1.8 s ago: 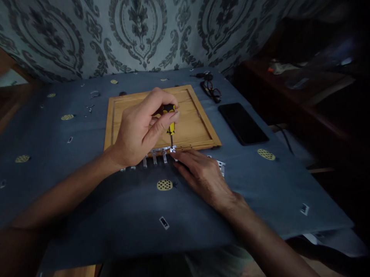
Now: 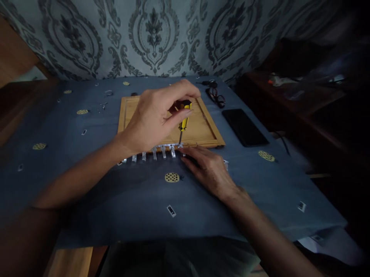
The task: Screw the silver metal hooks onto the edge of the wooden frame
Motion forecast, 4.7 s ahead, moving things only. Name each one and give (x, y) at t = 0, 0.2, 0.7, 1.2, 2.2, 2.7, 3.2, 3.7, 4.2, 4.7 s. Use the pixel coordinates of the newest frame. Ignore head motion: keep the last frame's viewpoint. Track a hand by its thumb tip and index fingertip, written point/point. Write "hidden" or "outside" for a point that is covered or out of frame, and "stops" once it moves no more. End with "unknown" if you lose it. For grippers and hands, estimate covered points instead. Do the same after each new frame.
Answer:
yellow and black screwdriver: (184, 124) (185, 125) (183, 122) (187, 123) (186, 122) (186, 122) (188, 123) (192, 120) stops
left hand: (190, 111)/(198, 106) (195, 112)/(198, 111) (192, 108)/(194, 107) (196, 113)/(198, 108) (193, 113)/(196, 108) (191, 109)/(194, 107) (197, 111)/(197, 109) (206, 107)/(206, 109) (207, 108)/(211, 106) (203, 111)/(209, 106)

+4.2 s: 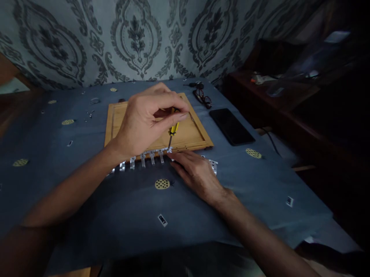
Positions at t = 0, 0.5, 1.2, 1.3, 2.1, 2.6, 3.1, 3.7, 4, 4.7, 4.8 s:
left hand: (185, 114)/(188, 112) (182, 117)/(187, 112) (177, 115)/(186, 111) (181, 117)/(185, 113) (178, 116)/(183, 116) (176, 114)/(182, 114) (177, 114)/(182, 115) (176, 114)/(181, 116) (181, 115)/(184, 116) (182, 116)/(180, 113) (182, 117)/(180, 112)
right hand: (173, 162)/(163, 155) (173, 162)/(163, 156) (174, 162)/(165, 157) (174, 162)/(165, 157) (173, 162)/(165, 157) (174, 162)/(165, 157) (163, 164)/(165, 157) (165, 164)/(165, 158) (166, 165)/(166, 158) (173, 162)/(166, 158) (173, 162)/(167, 158)

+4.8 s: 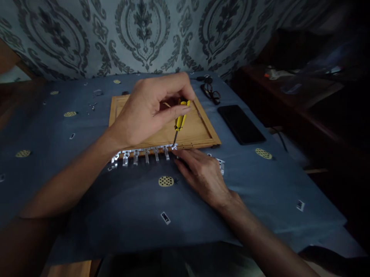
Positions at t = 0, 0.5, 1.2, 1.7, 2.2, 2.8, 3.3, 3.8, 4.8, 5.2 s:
left hand: (193, 111)/(191, 106) (194, 110)/(195, 110) (192, 108)/(196, 107) (192, 111)/(196, 104) (190, 111)/(195, 107) (190, 108)/(191, 107) (189, 112)/(193, 106) (190, 111)/(192, 107) (190, 112)/(192, 106) (186, 110)/(195, 105)
right hand: (179, 159)/(171, 155) (178, 159)/(170, 154) (177, 158)/(171, 155) (177, 157)/(171, 155) (176, 158)/(170, 154) (178, 158)/(169, 155) (173, 160)/(171, 154) (166, 162)/(170, 153) (170, 159)/(171, 154) (170, 160)/(170, 154)

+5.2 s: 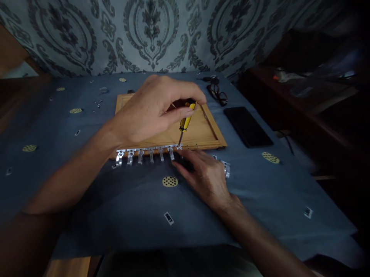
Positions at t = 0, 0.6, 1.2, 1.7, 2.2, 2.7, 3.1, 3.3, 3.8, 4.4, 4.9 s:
left hand: (196, 110)/(205, 106) (194, 110)/(201, 108) (194, 110)/(197, 105) (194, 110)/(197, 105) (195, 111)/(198, 107) (195, 110)/(200, 107) (194, 110)/(200, 105) (192, 111)/(202, 107) (245, 99)/(233, 121) (208, 80)/(213, 92) (222, 75)/(224, 89)
right hand: (176, 160)/(176, 154) (175, 160)/(176, 154) (174, 161)/(175, 154) (178, 159)/(175, 154) (177, 159)/(176, 154) (174, 160)/(175, 154) (174, 160)/(176, 153) (174, 160)/(176, 154) (174, 160)/(175, 152) (180, 158)/(175, 153) (184, 157)/(175, 152)

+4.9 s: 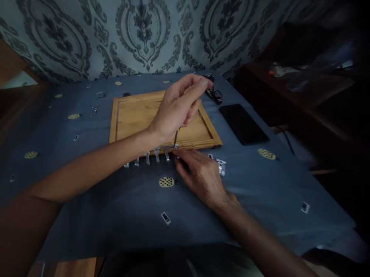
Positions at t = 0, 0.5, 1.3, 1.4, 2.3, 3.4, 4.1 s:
yellow and black screwdriver: (178, 128) (177, 122) (178, 124) (177, 125) (177, 135) (177, 142) (177, 144)
left hand: (208, 77)/(209, 91) (200, 81)/(200, 90) (204, 77)/(202, 95) (205, 78)/(199, 97) (207, 78)/(204, 97) (234, 49)/(212, 100) (219, 75)/(220, 94)

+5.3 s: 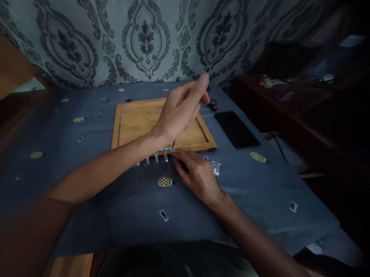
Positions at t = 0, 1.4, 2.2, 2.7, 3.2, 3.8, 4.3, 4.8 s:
left hand: (213, 50)/(203, 103) (214, 102)/(206, 112) (203, 94)/(205, 101) (210, 59)/(203, 106) (201, 101)/(209, 106) (214, 65)/(208, 111) (218, 76)/(206, 115) (206, 76)/(204, 112)

